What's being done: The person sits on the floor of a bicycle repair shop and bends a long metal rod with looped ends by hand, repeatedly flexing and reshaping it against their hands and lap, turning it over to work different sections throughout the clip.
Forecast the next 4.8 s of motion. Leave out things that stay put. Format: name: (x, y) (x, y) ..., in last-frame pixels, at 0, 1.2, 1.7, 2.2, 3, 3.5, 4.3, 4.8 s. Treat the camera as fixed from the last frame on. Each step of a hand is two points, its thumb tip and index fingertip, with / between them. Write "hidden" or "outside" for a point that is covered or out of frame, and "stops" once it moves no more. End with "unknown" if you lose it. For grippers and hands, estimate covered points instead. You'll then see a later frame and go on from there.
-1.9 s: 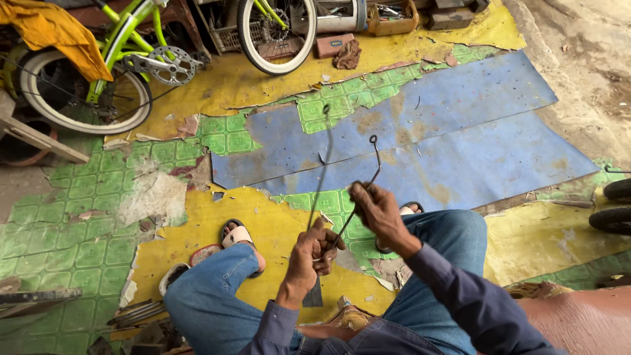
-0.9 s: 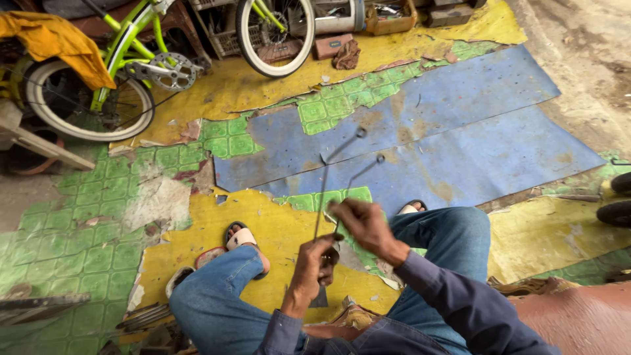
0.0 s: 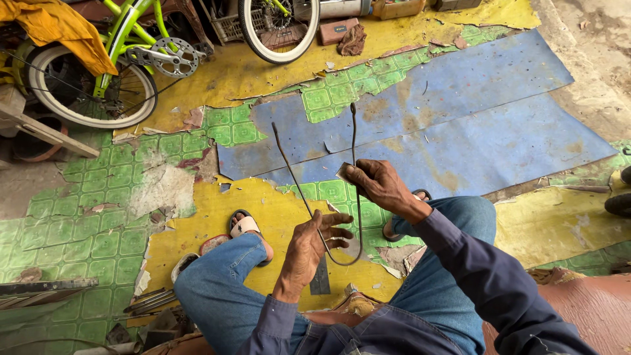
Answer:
U-shaped metal rod with looped ends: (330, 192) (264, 192) (255, 199) (257, 208) (226, 227) (234, 222) (292, 190) (271, 214)
small folded piece of sandpaper: (345, 172) (324, 215) (319, 233) (324, 227) (313, 220) (314, 204) (314, 215) (315, 226)
left hand: (315, 212)/(346, 218) (281, 192)/(293, 175) (280, 200)/(286, 177) (279, 205)/(284, 177) (225, 241)/(237, 181) (235, 225)/(243, 180) (295, 202)/(300, 176) (271, 225)/(281, 180)
right hand: (349, 168)/(347, 182) (329, 217)/(326, 226) (327, 227)/(327, 229) (328, 221)/(326, 226) (309, 218)/(306, 210) (312, 202)/(316, 215) (315, 221)/(311, 201) (317, 225)/(319, 246)

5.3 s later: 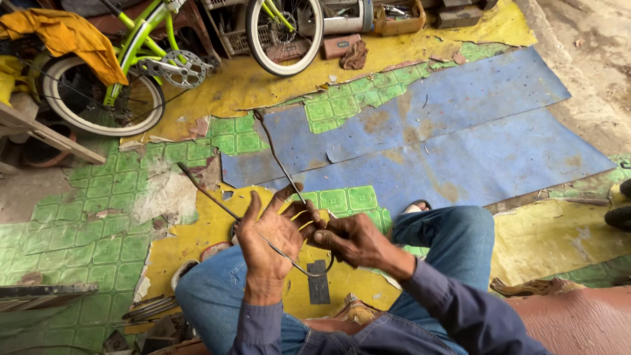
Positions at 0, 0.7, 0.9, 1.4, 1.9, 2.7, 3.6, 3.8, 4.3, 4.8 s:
U-shaped metal rod with looped ends: (271, 207) (271, 212) (278, 211) (283, 216) (288, 215) (273, 238) (306, 208) (304, 208) (315, 226) (309, 223)
small folded piece of sandpaper: (315, 239) (327, 256) (323, 238) (326, 251) (327, 239) (331, 253) (322, 249) (324, 235) (323, 264) (319, 247)
left hand: (251, 192)/(298, 187) (249, 198)/(299, 191) (260, 198)/(311, 191) (253, 194)/(304, 182) (256, 191)/(308, 178) (249, 265)/(265, 179) (288, 202)/(308, 174) (287, 201)/(307, 177) (303, 238)/(310, 181) (291, 240)/(300, 190)
right hand: (317, 235)/(327, 247) (329, 250)/(329, 255) (326, 233)/(325, 242) (326, 242)/(336, 263) (333, 235)/(339, 255) (332, 251)/(327, 259) (323, 252)/(342, 250) (327, 242)/(336, 242) (322, 248)/(332, 271) (316, 248)/(338, 259)

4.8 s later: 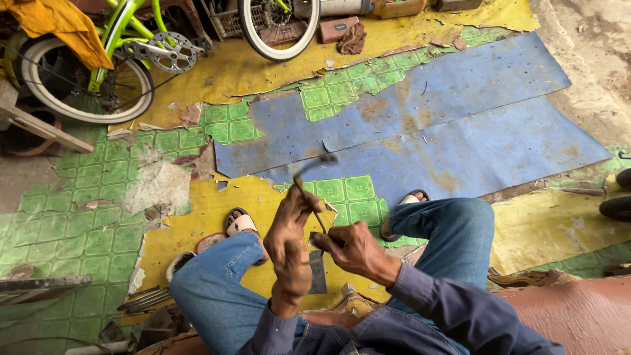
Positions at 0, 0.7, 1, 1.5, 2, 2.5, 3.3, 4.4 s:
U-shaped metal rod with looped ends: (308, 217) (296, 207) (311, 224) (267, 211) (272, 216) (281, 222) (284, 222) (271, 221)
small folded piece of sandpaper: (317, 240) (319, 242) (319, 239) (320, 234) (331, 221) (318, 229) (316, 238) (324, 236)
left hand: (290, 238)/(298, 184) (274, 206)/(296, 171) (294, 246)/(305, 180) (233, 201)/(275, 165) (231, 211)/(273, 186) (256, 225)/(284, 198) (256, 228)/(289, 202) (244, 225)/(267, 210)
right hand: (314, 241)/(337, 251) (316, 242)/(333, 254) (314, 250)/(327, 269) (322, 231)/(344, 242) (340, 224)/(337, 237) (324, 225)/(329, 194) (328, 232)/(337, 196) (326, 229)/(342, 198)

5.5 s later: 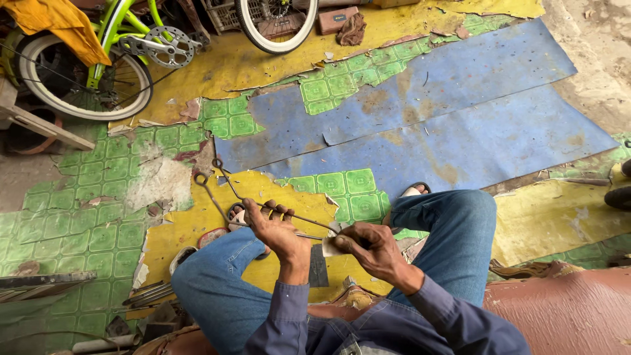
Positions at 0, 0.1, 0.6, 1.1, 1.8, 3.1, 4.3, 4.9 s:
U-shaped metal rod with looped ends: (271, 215) (274, 217) (283, 217) (284, 212) (283, 217) (302, 225) stops
small folded piece of sandpaper: (332, 247) (333, 247) (329, 263) (330, 266) (332, 239) (360, 199) (344, 204) (353, 208)
left hand: (244, 202)/(256, 201) (251, 202)/(260, 201) (268, 190)/(277, 191) (276, 184)/(271, 181) (262, 193)/(273, 194) (318, 228)/(318, 192) (319, 236)/(324, 194) (320, 241)/(323, 196)
right hand: (341, 238)/(338, 238) (337, 243)/(337, 241) (333, 258)/(334, 256) (329, 265)/(335, 265) (332, 253)/(327, 247) (368, 205)/(356, 195) (350, 217)/(342, 198) (353, 218)/(348, 200)

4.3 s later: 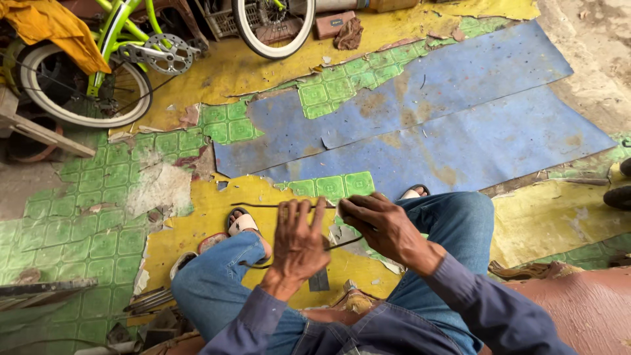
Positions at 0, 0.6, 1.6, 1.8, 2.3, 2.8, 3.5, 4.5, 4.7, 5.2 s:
small folded piece of sandpaper: (342, 208) (351, 212) (341, 209) (351, 207) (366, 211) (350, 205) (362, 212) (341, 216) (350, 207) (349, 207)
left hand: (318, 240)/(322, 197) (319, 245)/(322, 200) (329, 241)/(331, 202) (328, 239)/(328, 200) (327, 239)/(322, 196) (328, 245)/(325, 203) (321, 238)/(308, 192) (317, 229)/(305, 187) (320, 236)/(307, 193) (320, 236)/(309, 193)
right hand: (348, 221)/(340, 202) (351, 222)/(347, 203) (352, 221)/(346, 206) (355, 216)/(349, 205) (387, 206)/(362, 203) (355, 220)/(351, 202) (355, 228)/(351, 205) (349, 229)/(341, 209) (357, 229)/(346, 210) (356, 225)/(344, 206)

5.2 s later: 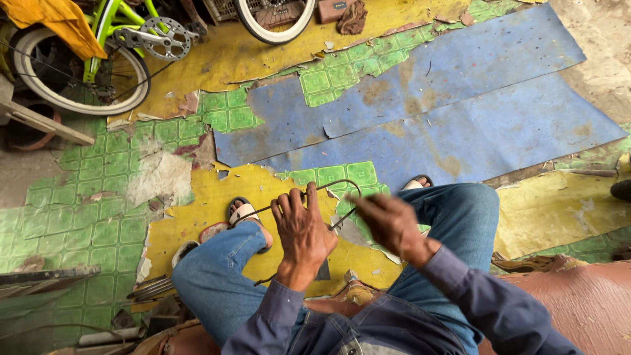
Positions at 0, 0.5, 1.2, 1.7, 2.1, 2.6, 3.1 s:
U-shaped metal rod with looped ends: (299, 223) (305, 214) (327, 209) (327, 208) (301, 216) stops
small folded piece of sandpaper: (351, 199) (349, 189) (339, 207) (347, 203) (354, 191) (351, 191) (354, 199)
left hand: (322, 228)/(310, 184) (326, 225)/(312, 186) (342, 232)/(330, 196) (341, 228)/(326, 191) (321, 223)/(309, 175) stops

